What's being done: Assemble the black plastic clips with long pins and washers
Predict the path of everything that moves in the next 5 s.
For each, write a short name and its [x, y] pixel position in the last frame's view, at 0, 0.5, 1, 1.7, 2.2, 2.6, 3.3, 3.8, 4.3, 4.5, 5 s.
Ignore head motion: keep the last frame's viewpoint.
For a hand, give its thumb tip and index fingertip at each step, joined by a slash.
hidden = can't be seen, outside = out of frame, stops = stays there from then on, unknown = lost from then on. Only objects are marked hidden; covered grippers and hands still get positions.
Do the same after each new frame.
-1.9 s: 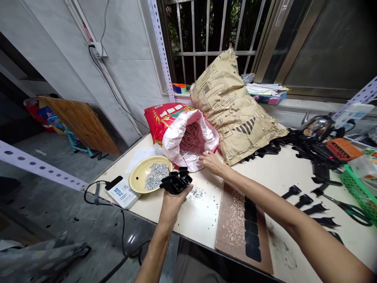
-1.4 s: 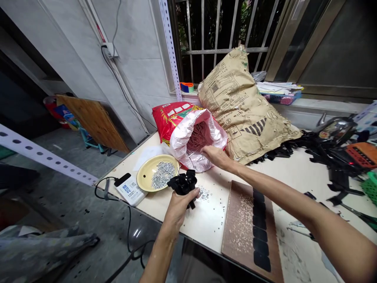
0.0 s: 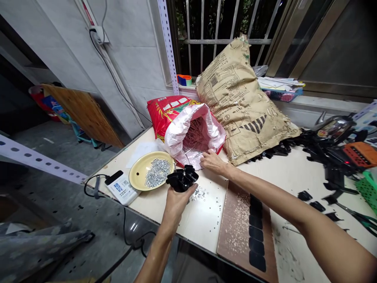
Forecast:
bundle of black plastic clips: [182, 178] [190, 176] [198, 175] [203, 173] [198, 165] [201, 163] [223, 163] [251, 167] [257, 168] [251, 170] [251, 170]
long thin metal pin: hidden [200, 153] [209, 162] hidden hidden hidden hidden hidden hidden hidden hidden
left hand: [197, 184]/[191, 181] [202, 186]/[195, 181] [206, 186]/[202, 182] [213, 180]/[210, 177] [208, 170]/[202, 165] [219, 171]/[210, 165] [228, 171]/[226, 164] [256, 178]/[256, 164] [267, 171]/[271, 156] [295, 200]/[320, 182] [211, 194]/[216, 189]
right hand: [203, 163]/[204, 168] [208, 139]/[207, 133] [218, 155]/[217, 149] [220, 173]/[215, 168] [249, 160]/[245, 156] [246, 163]/[241, 160] [261, 160]/[252, 156] [318, 176]/[304, 172] [315, 177]/[304, 174] unknown

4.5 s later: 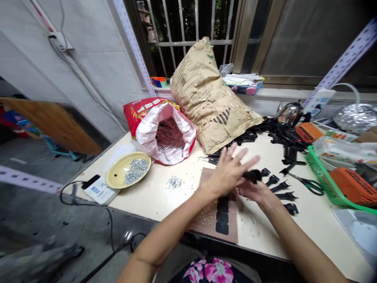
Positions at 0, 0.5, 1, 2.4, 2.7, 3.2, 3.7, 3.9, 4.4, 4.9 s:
black plastic clip with pin: hidden [230, 189] [220, 187] [239, 194] [242, 196] [241, 197] [246, 189] [245, 195] [258, 188] [254, 188]
left hand: [242, 175]/[255, 158] [181, 184]/[186, 179] [184, 183]/[186, 184] [198, 180]/[200, 180] [202, 182]/[202, 182] [205, 182]/[205, 184] [208, 183]/[206, 184] [207, 182]/[207, 182] [210, 183]/[208, 181] [212, 181]/[210, 179]

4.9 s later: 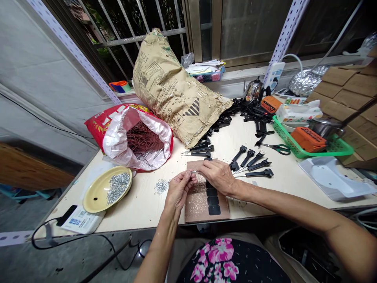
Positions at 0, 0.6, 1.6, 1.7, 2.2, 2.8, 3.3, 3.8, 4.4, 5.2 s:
black plastic clip with pin: [232, 167] [232, 169] [233, 176] [231, 178] [233, 168] [234, 172] [238, 170] [237, 173] [242, 172] [232, 176]
left hand: [193, 173]/[193, 172] [192, 172]/[192, 171] [194, 172]/[195, 171] [195, 172]/[195, 171] [196, 171]/[196, 170] [196, 171]/[196, 170] [198, 171]/[198, 170] [198, 169]/[199, 167] [190, 173]/[191, 175] [171, 173]/[172, 171]
right hand: [201, 171]/[202, 172] [200, 172]/[202, 174] [201, 173]/[200, 175] [200, 175]/[199, 176] [203, 172]/[201, 173] [203, 171]/[202, 173] [205, 172]/[205, 174] [205, 170]/[205, 169] [212, 165]/[212, 165] [222, 175]/[221, 176]

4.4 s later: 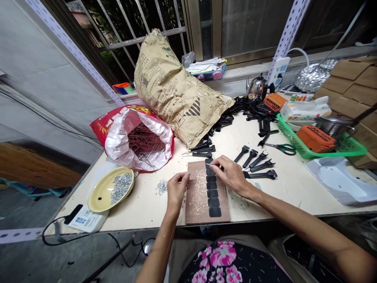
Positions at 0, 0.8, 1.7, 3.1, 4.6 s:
black plastic clip with pin: [243, 175] [233, 178] [226, 184] [236, 180] [237, 177]
left hand: [191, 174]/[191, 176] [172, 174]/[173, 172] [182, 178]/[183, 179] [196, 175]/[195, 174] [190, 174]/[192, 171]
right hand: [212, 166]/[212, 167] [222, 176]/[222, 178] [197, 180]/[191, 178] [204, 177]/[202, 177] [215, 189]/[217, 195]

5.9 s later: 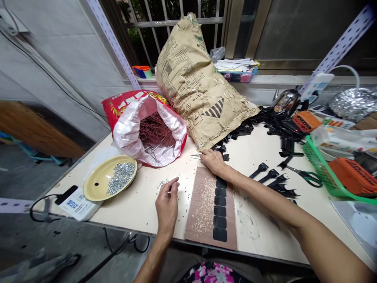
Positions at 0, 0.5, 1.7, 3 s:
black plastic clip with pin: [223, 157] [222, 159] [230, 177] [222, 176]
left hand: [176, 186]/[178, 181] [194, 174]/[197, 174] [185, 169]/[186, 168] [203, 173]/[202, 173]
right hand: [202, 159]/[203, 161] [201, 160]/[200, 158] [197, 172]/[191, 169] [209, 175]/[210, 179]

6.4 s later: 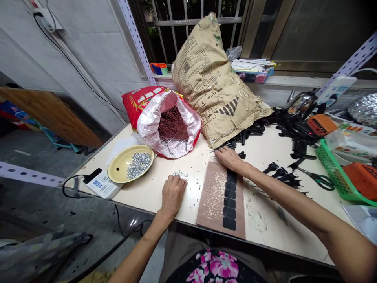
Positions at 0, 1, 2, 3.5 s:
black plastic clip with pin: [239, 155] [246, 190] [249, 190] hidden
left hand: [186, 183]/[186, 185] [202, 177]/[199, 174] [208, 176]/[206, 173] unknown
right hand: [220, 156]/[218, 158] [211, 180]/[208, 178] [215, 179]/[216, 180] [242, 196]/[242, 199]

